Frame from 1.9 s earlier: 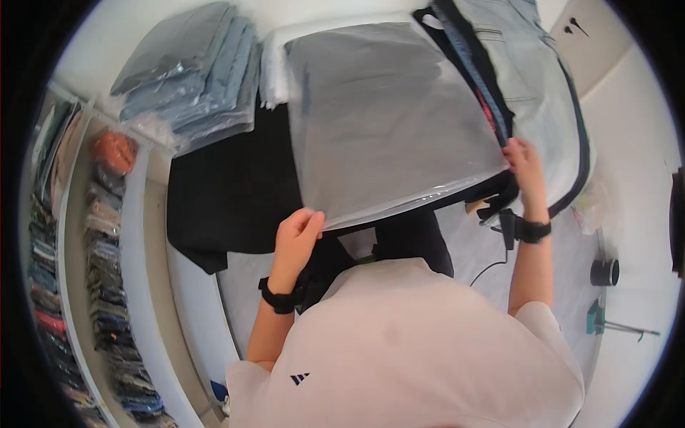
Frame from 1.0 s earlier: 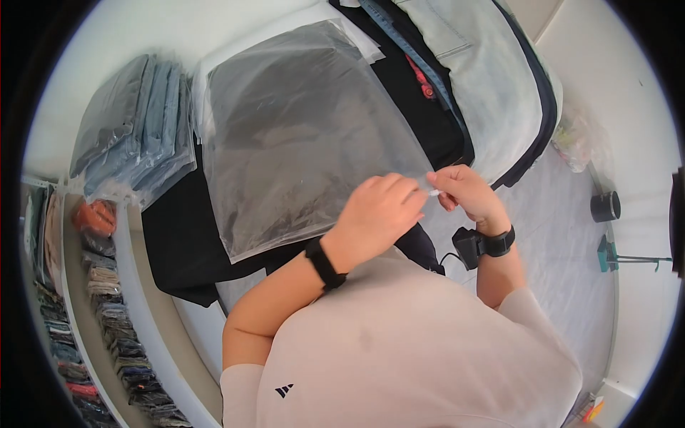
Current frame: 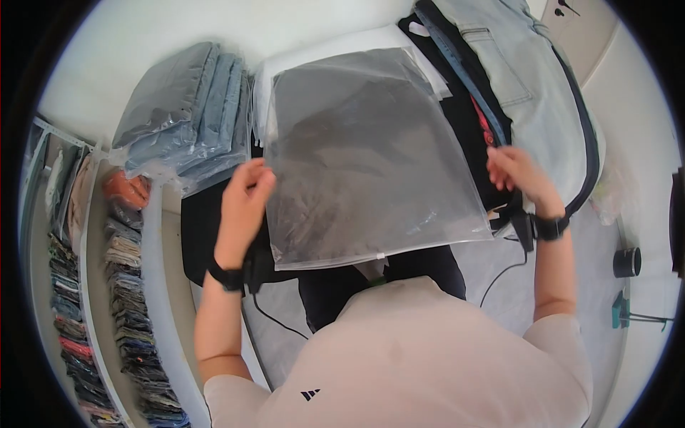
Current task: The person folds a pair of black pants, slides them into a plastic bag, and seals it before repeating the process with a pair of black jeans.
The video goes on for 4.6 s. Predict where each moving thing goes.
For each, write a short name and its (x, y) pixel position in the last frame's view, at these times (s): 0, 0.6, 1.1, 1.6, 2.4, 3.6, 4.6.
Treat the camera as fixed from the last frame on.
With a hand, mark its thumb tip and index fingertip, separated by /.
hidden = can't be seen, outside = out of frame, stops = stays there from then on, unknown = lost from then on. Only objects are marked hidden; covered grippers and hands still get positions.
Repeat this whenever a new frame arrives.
black pants in a translucent plastic zip bag: (366, 160) (362, 147) (358, 139) (364, 201) (367, 208) (355, 180) (353, 170)
left hand: (273, 178)/(267, 165) (290, 121)/(301, 137) (284, 118)/(278, 131) (285, 231)/(288, 227) (280, 269)/(285, 248) (235, 221)/(261, 236) (251, 215)/(266, 224)
right hand: (486, 150)/(489, 170) (413, 91)/(420, 108) (425, 95)/(419, 90) (450, 186)/(444, 171) (488, 194)/(483, 178) (484, 170)/(468, 182) (365, 199)/(365, 160)

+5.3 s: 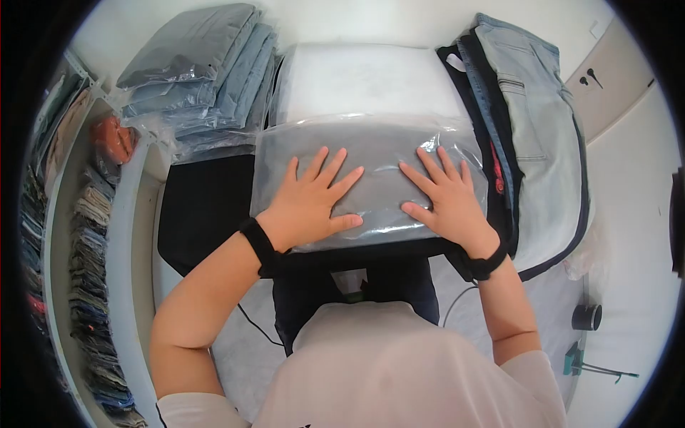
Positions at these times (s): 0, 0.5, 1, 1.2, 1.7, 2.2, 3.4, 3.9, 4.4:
black pants in a translucent plastic zip bag: (369, 182) (369, 177) (374, 179) (377, 185) (371, 180) (372, 178) (387, 187) (376, 185) (362, 186)
right hand: (402, 208)/(405, 167) (401, 208)/(402, 175) (408, 206)/(407, 173) (448, 184)/(444, 155) (405, 209)/(403, 179) (400, 207)/(401, 179) (432, 158)/(425, 127) (420, 176)/(407, 140) (418, 174)/(407, 140)

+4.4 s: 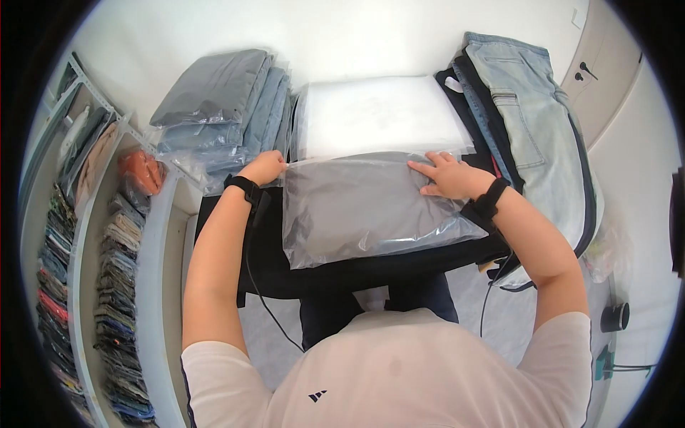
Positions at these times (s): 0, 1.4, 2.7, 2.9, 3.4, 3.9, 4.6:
black pants in a translucent plastic zip bag: (375, 209) (389, 233) (378, 218) (379, 218) (378, 218) (332, 163) (182, 80)
left hand: (287, 168)/(280, 167) (281, 245)/(279, 218) (293, 230)/(298, 245) (302, 246)/(305, 246) (295, 219)/(313, 224) (253, 206)/(259, 182) (170, 97)/(175, 99)
right hand: (422, 194)/(411, 165) (482, 239)/(492, 194) (465, 200)/(463, 216) (463, 230)/(457, 226) (470, 232)/(467, 232) (469, 153)/(472, 135) (200, 76)/(225, 63)

